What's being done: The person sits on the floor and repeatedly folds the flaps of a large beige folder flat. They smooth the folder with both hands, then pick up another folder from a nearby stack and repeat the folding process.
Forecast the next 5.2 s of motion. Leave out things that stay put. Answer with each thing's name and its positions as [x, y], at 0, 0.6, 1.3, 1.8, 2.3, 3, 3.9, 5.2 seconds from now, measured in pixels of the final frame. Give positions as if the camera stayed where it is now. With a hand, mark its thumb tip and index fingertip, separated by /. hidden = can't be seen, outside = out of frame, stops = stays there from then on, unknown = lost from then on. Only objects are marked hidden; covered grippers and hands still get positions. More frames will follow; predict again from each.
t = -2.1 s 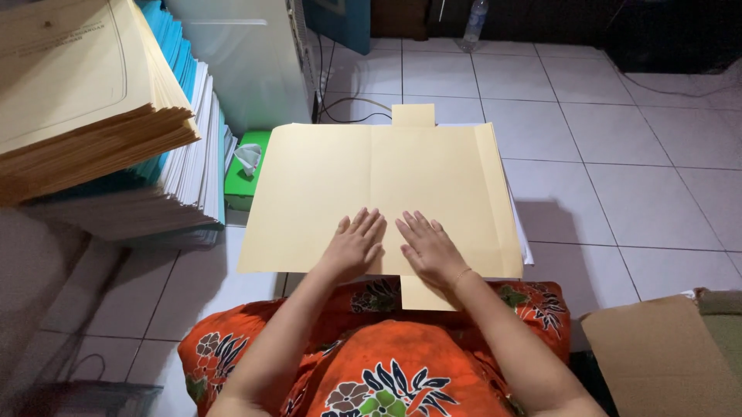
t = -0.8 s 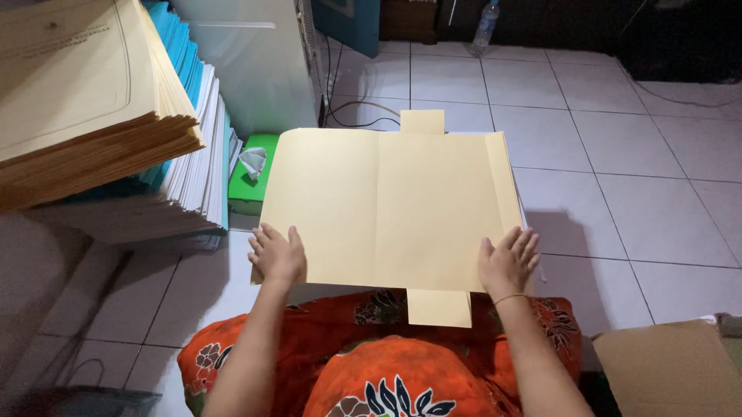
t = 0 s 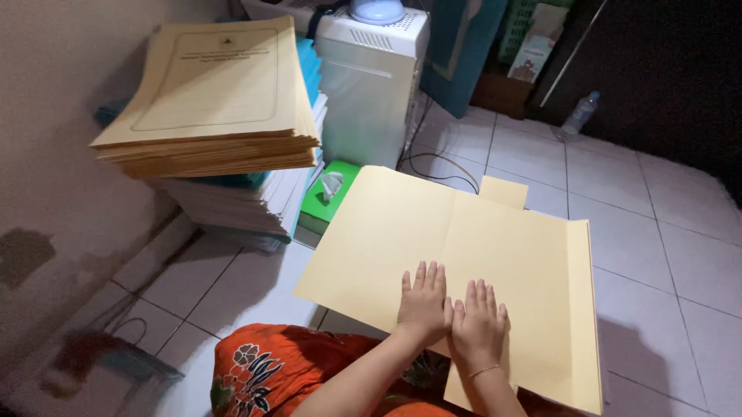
beige folder with printed cover: [211, 81] [211, 81] [221, 75] [213, 84] [371, 189] [482, 283] [483, 283] [441, 273]
left hand: [451, 300]/[442, 266] [267, 166]/[248, 128] [218, 136]/[209, 123] [211, 136]/[202, 134] [367, 279]/[373, 278] [467, 377]/[459, 341] [487, 377]/[456, 335] [332, 304]/[301, 293]
right hand: [458, 302]/[472, 281] [336, 184]/[332, 136] [290, 128]/[277, 119] [290, 128]/[279, 122] [468, 303]/[471, 310] [526, 395]/[556, 372] [494, 388]/[543, 347] [588, 405]/[584, 388]

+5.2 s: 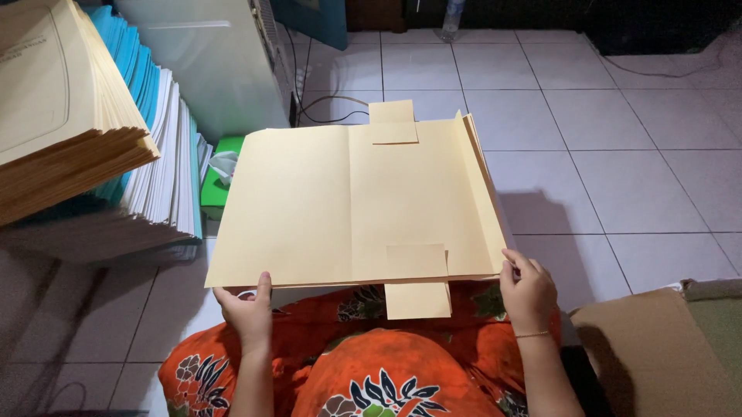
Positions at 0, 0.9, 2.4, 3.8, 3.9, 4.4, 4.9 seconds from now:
left hand: [264, 274]/[230, 276] [305, 257]/[270, 238] [392, 241]/[361, 212] [392, 234]/[361, 207] [391, 236]/[360, 208] [385, 230]/[355, 202] [380, 227]/[350, 197]
right hand: [509, 265]/[503, 253] [509, 267]/[499, 249] [477, 269]/[507, 249] [459, 200]/[488, 184] [449, 166]/[477, 154] [445, 175]/[472, 160] [403, 291]/[423, 239]

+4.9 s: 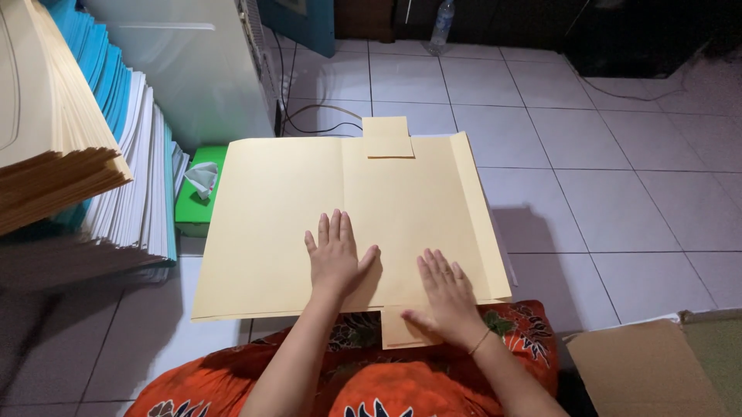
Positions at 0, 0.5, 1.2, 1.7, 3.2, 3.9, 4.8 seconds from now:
left hand: [376, 245]/[344, 213] [369, 242]/[343, 213] [367, 240]/[342, 213] [352, 238]/[342, 213] [356, 242]/[345, 217] [359, 249]/[346, 223] [358, 241]/[345, 216]
right hand: [399, 312]/[419, 258] [427, 282]/[454, 249] [390, 290]/[408, 252] [369, 297]/[377, 260] [446, 243]/[470, 224] [427, 163]/[454, 152] [446, 251]/[475, 231]

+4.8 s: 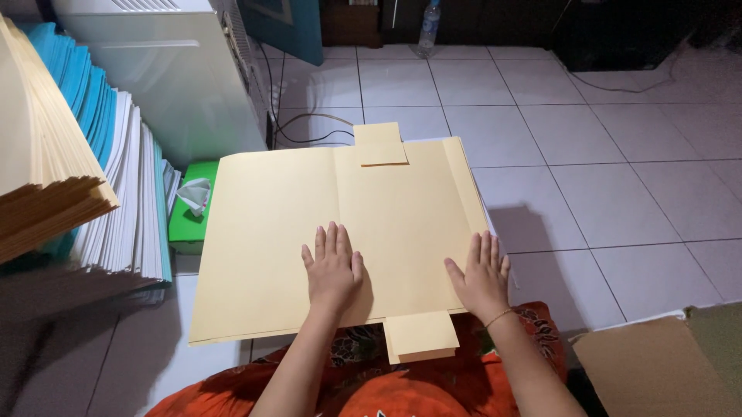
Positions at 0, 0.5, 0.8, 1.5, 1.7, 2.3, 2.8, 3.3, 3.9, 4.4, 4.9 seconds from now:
right hand: [447, 260]/[475, 237] [419, 161]/[443, 148] [425, 182]/[448, 167] [361, 319]/[365, 278] [402, 297]/[413, 261] [375, 305]/[382, 266] [356, 310]/[367, 270] [429, 259]/[452, 234] [412, 165]/[442, 153] [432, 226]/[460, 210] [431, 223]/[462, 207]

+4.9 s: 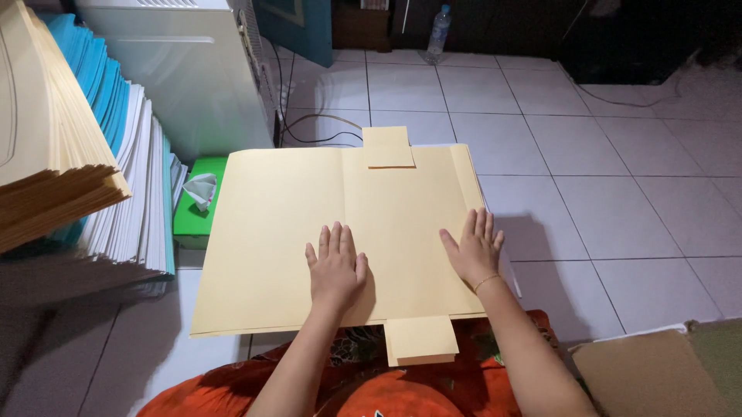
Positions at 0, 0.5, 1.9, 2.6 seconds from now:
right hand: [442, 228]/[473, 214] [428, 176]/[455, 166] [426, 172]/[451, 160] [392, 291]/[420, 263]

